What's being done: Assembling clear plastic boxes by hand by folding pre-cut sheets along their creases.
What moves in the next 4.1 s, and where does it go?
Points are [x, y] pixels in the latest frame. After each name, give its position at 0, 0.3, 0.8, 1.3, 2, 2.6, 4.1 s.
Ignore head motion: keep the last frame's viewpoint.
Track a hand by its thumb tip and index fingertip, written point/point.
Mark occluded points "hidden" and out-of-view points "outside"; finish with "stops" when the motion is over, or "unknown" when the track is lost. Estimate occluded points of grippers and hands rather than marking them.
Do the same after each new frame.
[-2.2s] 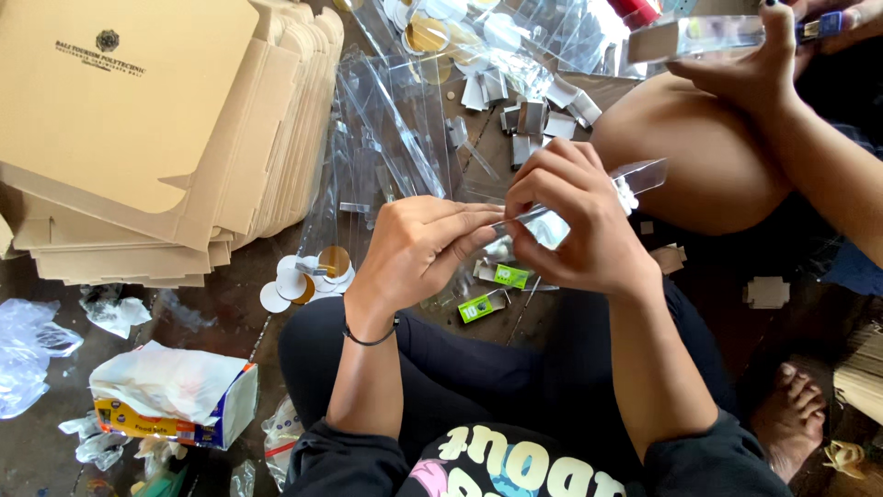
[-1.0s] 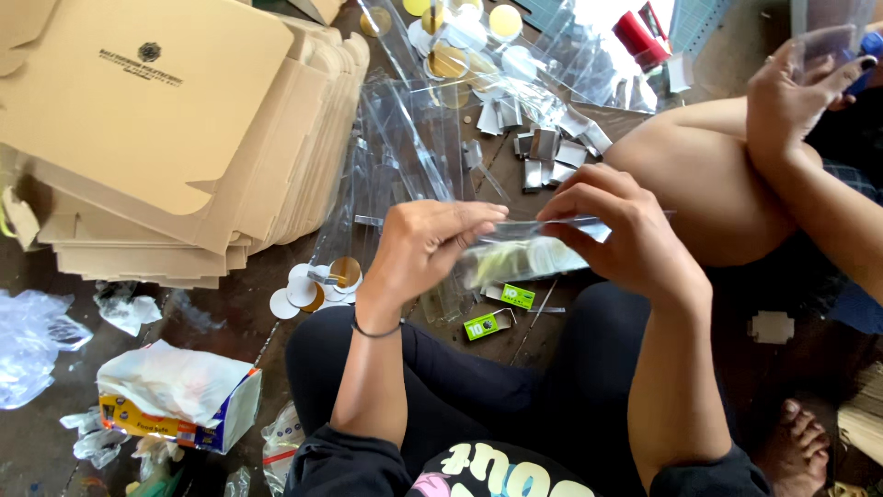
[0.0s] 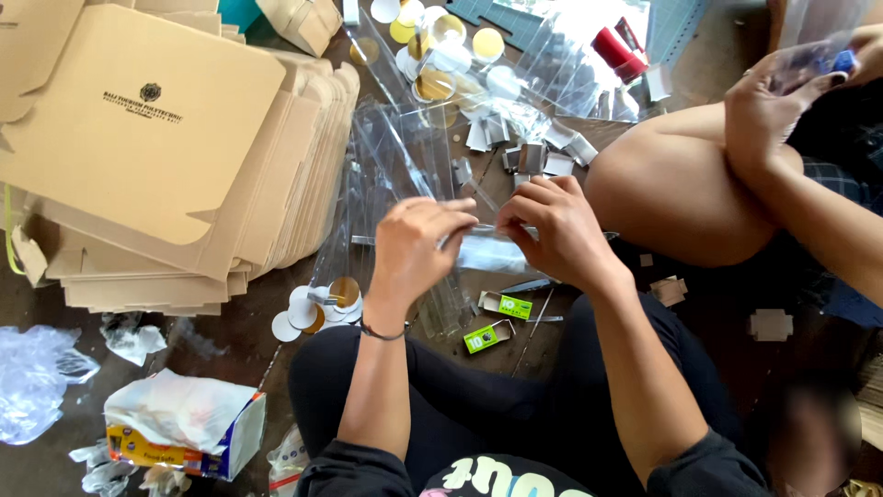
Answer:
clear plastic box blank: [483, 248] [487, 243] [486, 239] [490, 238] [486, 236] [336, 113] hidden
clear plastic box blank: hidden hidden hidden hidden hidden [503, 239] [497, 186]
left hand: [470, 227]/[474, 221] [469, 228]/[474, 224] [471, 228]/[472, 228] [474, 237]/[480, 237] [465, 225]/[470, 232] [326, 167]/[300, 140] [500, 200]/[510, 195]
right hand: [505, 225]/[507, 226] [505, 231]/[511, 226] [503, 231]/[513, 227] [505, 228]/[518, 229] [514, 216]/[523, 221] [520, 221]/[522, 193] [527, 172]/[514, 159]

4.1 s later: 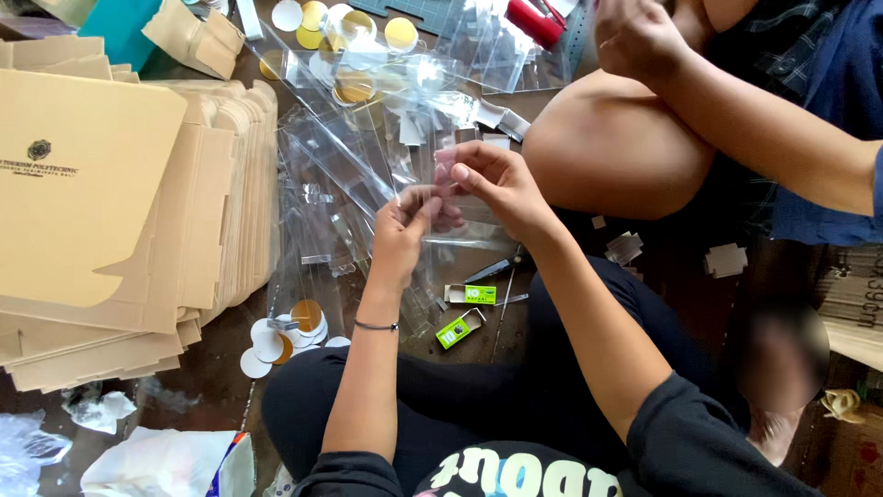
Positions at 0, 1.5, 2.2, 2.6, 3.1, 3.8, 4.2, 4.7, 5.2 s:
clear plastic box blank: [430, 186] [499, 219] [647, 439] outside outside outside outside [631, 380] [572, 376]
left hand: [438, 199]/[448, 191] [447, 220]/[443, 213] [628, 454]/[613, 464] outside outside outside outside [547, 441]/[539, 434] [523, 458]/[491, 412]
right hand: [456, 168]/[441, 156] [482, 219]/[481, 203] [633, 441]/[663, 441] outside outside outside outside [736, 426]/[711, 412] [624, 450]/[612, 447]

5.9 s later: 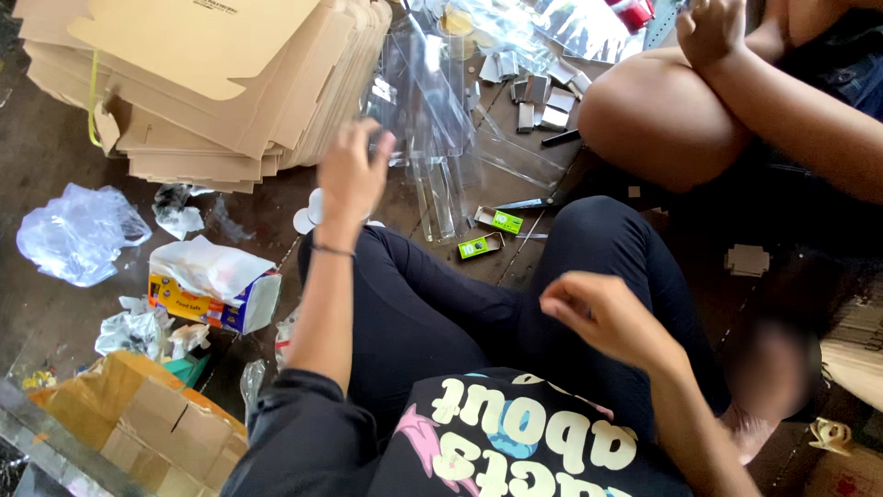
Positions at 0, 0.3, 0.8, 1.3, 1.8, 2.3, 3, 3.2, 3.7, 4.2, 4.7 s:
clear plastic box blank: [521, 159] [521, 159] [503, 162] [504, 140] [502, 109] [482, 123] [490, 132] [494, 116] [363, 66] [405, 90] [391, 99]
clear plastic box blank: hidden hidden hidden hidden hidden hidden hidden hidden hidden [459, 135] [452, 112]
left hand: [399, 137]/[383, 127] [494, 183]/[486, 196] [496, 173]/[496, 187] [499, 179]/[496, 193] [496, 175]/[489, 163] [492, 175]/[491, 149] [476, 165]/[468, 142] [473, 163]/[468, 143] [394, 125]/[381, 110] [415, 128]/[368, 100] [417, 130]/[415, 122]
right hand: [546, 301]/[543, 299] [521, 190]/[533, 174] [529, 171]/[533, 161] [534, 151]/[534, 150] [532, 129]/[530, 118] [508, 150]/[506, 140] [508, 146]/[517, 126] [508, 147]/[515, 129] [502, 156]/[507, 144] [466, 181]/[489, 141] [494, 162]/[491, 145]

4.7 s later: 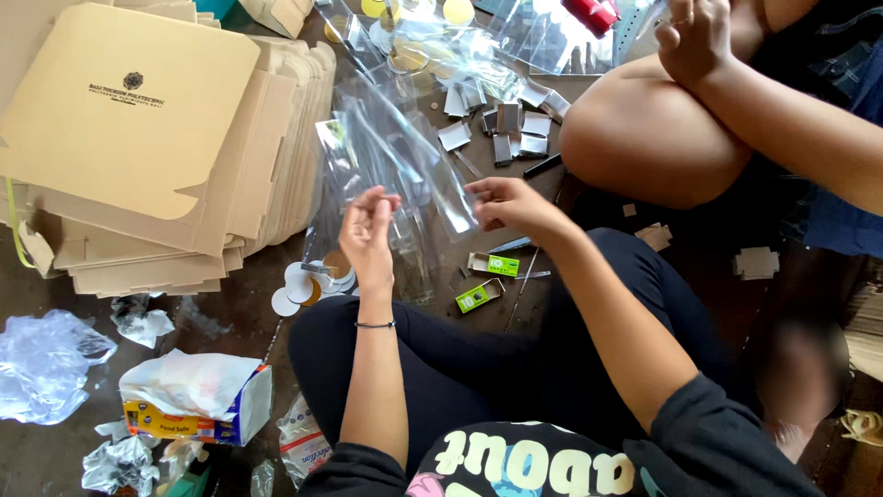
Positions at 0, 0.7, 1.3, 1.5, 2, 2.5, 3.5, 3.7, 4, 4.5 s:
clear plastic box blank: [352, 173] [348, 196] [323, 152] [357, 128] [371, 112] [355, 122] hidden hidden hidden hidden
clear plastic box blank: [421, 163] [357, 193] [332, 150] [364, 126] [377, 113] [362, 123] hidden hidden hidden hidden
stack of flat clear plastic sheets: [559, 33] [559, 33] [559, 33] [559, 33] [561, 4] outside [462, 214] [480, 224] [492, 218] [491, 228]
flat clear pre-cut plastic sheet: hidden hidden hidden hidden hidden hidden [477, 292] [515, 302] [647, 300] [846, 295]
left hand: [388, 201]/[384, 191] [374, 201]/[388, 185] [373, 198]/[338, 183] [374, 190]/[326, 175] [359, 183]/[346, 168] [345, 192]/[342, 178] [394, 192]/[441, 189] [419, 197]/[454, 198] [474, 225]/[453, 219] [483, 237]/[438, 216]
right hand: [476, 211]/[468, 188] [444, 226]/[438, 224] [479, 141]/[481, 134] [537, 49]/[528, 39] [566, 52]/[557, 37] outside [525, 299]/[514, 290] [574, 313]/[555, 305] [748, 325]/[740, 300] outside

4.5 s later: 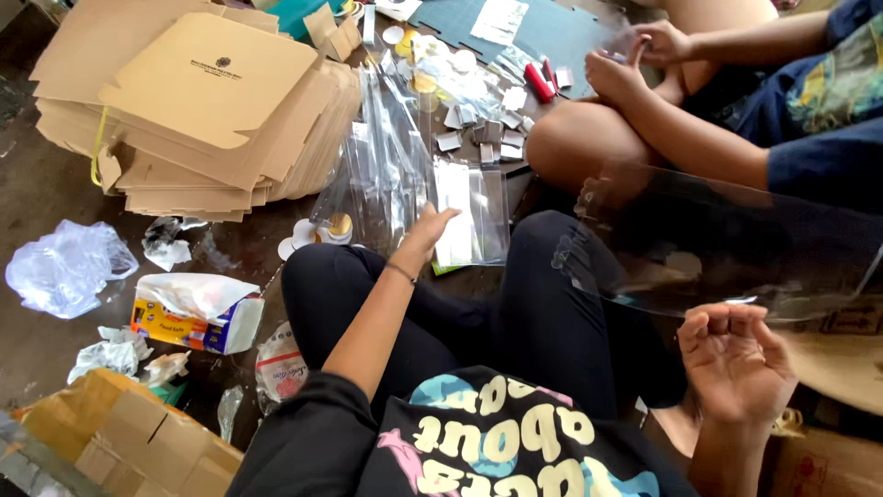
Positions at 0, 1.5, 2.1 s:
flat clear pre-cut plastic sheet: [717, 242] hidden [664, 218]
left hand: [461, 215]/[428, 203] [296, 353]/[299, 338] [371, 255]/[390, 250]

